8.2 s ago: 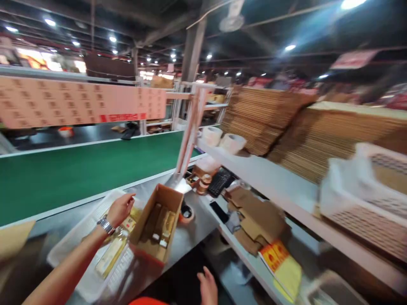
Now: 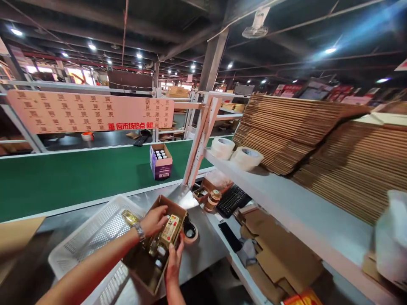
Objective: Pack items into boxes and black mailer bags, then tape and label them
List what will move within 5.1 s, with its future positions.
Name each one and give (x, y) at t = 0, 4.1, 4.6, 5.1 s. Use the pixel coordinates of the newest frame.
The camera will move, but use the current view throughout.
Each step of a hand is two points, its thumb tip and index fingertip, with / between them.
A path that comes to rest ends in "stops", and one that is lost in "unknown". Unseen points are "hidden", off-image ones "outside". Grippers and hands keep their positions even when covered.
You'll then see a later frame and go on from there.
open brown cardboard box: (156, 246) hidden outside outside
bottle with yellow and red label: (169, 233) hidden hidden (130, 261)
right hand: (174, 244)/(180, 233) outside outside outside

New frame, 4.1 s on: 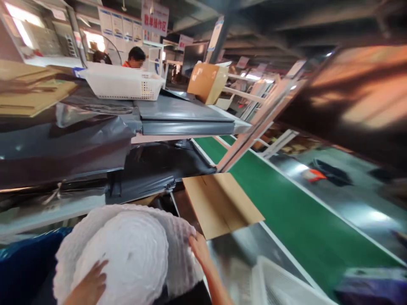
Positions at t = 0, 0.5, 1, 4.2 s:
roll of bubble wrap: (124, 257) (151, 285) (155, 270) (155, 270)
left hand: (109, 283)/(114, 275) (166, 231)/(174, 229) (192, 238)/(195, 241) (183, 267)/(191, 266)
right hand: (190, 235)/(188, 239) outside outside (194, 296)/(193, 291)

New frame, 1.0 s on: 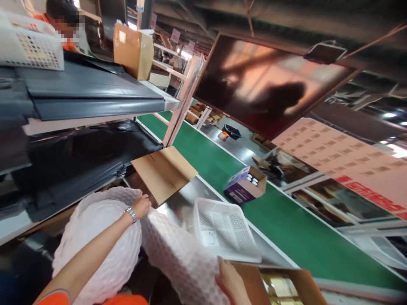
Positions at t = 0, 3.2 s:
piece of bubble wrap: (181, 258) (152, 290)
left hand: (148, 208)/(150, 210) (142, 234)/(149, 229)
right hand: (214, 271)/(211, 261) (154, 247)/(153, 245)

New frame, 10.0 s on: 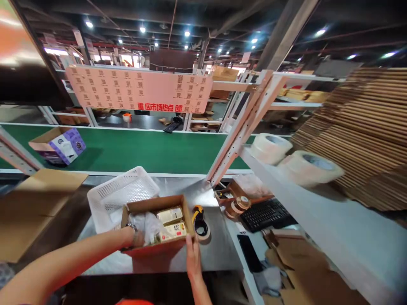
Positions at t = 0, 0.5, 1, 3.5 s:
open brown cardboard box: (158, 225) (153, 235) stops
piece of bubble wrap: hidden (149, 226) (137, 226) hidden
right hand: (189, 236)/(190, 228) (164, 239)/(164, 213) (130, 247)/(132, 248) (183, 228)/(179, 220)

